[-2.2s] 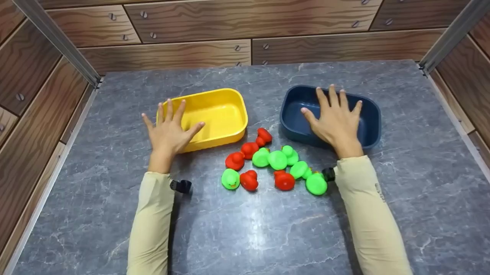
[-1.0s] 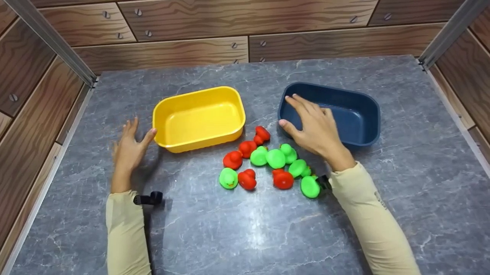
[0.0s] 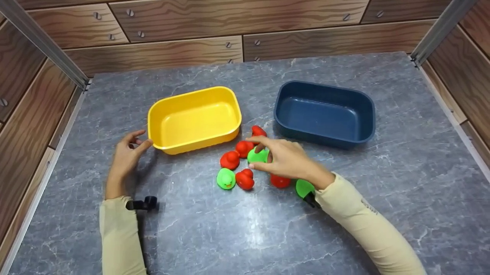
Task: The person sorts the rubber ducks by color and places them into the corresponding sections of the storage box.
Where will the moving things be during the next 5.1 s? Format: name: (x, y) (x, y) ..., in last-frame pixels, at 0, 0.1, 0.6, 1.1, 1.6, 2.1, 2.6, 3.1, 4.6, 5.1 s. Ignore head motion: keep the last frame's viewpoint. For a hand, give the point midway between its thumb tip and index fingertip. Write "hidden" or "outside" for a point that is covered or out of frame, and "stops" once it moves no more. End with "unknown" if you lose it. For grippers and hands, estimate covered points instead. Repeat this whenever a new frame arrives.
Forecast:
red rubber duck: (245, 180) (245, 180) (245, 180) (245, 179) (246, 180) (242, 171) (234, 150) (226, 128) (222, 115) (205, 108)
right hand: (255, 158) (254, 161) (250, 175) (250, 182) (253, 182) (251, 173) (243, 152) (236, 131) (235, 116) (235, 121)

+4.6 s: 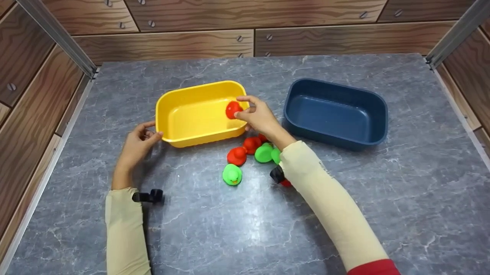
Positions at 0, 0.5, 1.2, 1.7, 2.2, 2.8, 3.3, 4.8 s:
red rubber duck: (234, 110) (216, 103) stops
right hand: (244, 112) (244, 117) (251, 128) (261, 148) (272, 163) (286, 170) (290, 172) (290, 184)

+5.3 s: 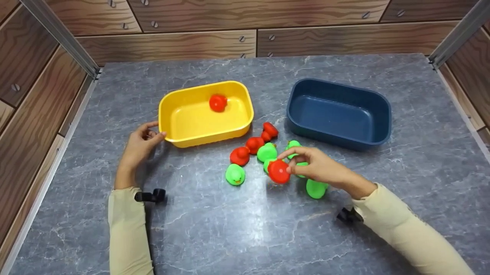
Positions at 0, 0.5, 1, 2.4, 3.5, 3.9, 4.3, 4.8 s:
red rubber duck: (279, 171) (276, 147) (263, 127) (247, 102) (221, 118) stops
right hand: (288, 169) (287, 146) (278, 128) (261, 105) (259, 118) (257, 133) (252, 146) (249, 152)

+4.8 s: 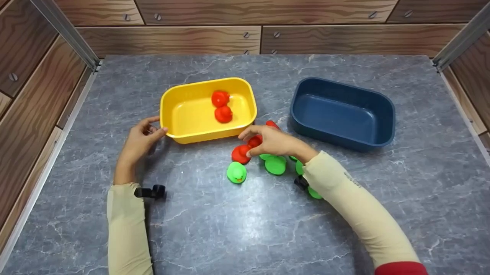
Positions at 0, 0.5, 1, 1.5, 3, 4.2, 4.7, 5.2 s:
red rubber duck: (241, 154) (241, 154) (241, 156) (232, 144) (246, 101) (241, 118) stops
right hand: (251, 150) (251, 156) (252, 157) (245, 146) (259, 106) (255, 111) (257, 114) (258, 126)

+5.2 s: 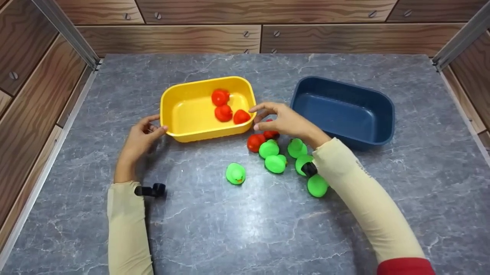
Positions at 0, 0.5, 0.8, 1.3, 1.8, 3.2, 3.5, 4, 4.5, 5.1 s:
red rubber duck: (256, 143) (256, 143) (256, 143) (255, 142) (254, 142) (245, 129) (246, 126) (247, 113) (251, 97) (245, 92)
right hand: (258, 124) (260, 139) (259, 143) (258, 146) (258, 148) (253, 132) (253, 128) (255, 116) (259, 100) (253, 95)

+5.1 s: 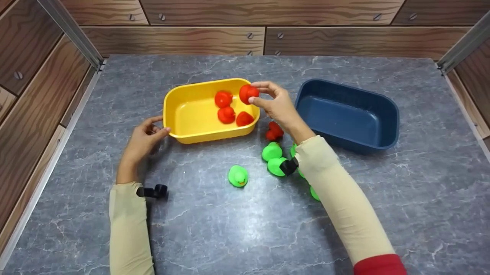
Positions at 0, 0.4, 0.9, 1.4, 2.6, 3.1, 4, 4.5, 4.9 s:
red rubber duck: (249, 94) (246, 90) (247, 89) (247, 91) (238, 105) stops
right hand: (257, 97) (254, 94) (254, 93) (254, 94) (260, 99) (269, 110) (283, 129) (281, 135) (281, 136)

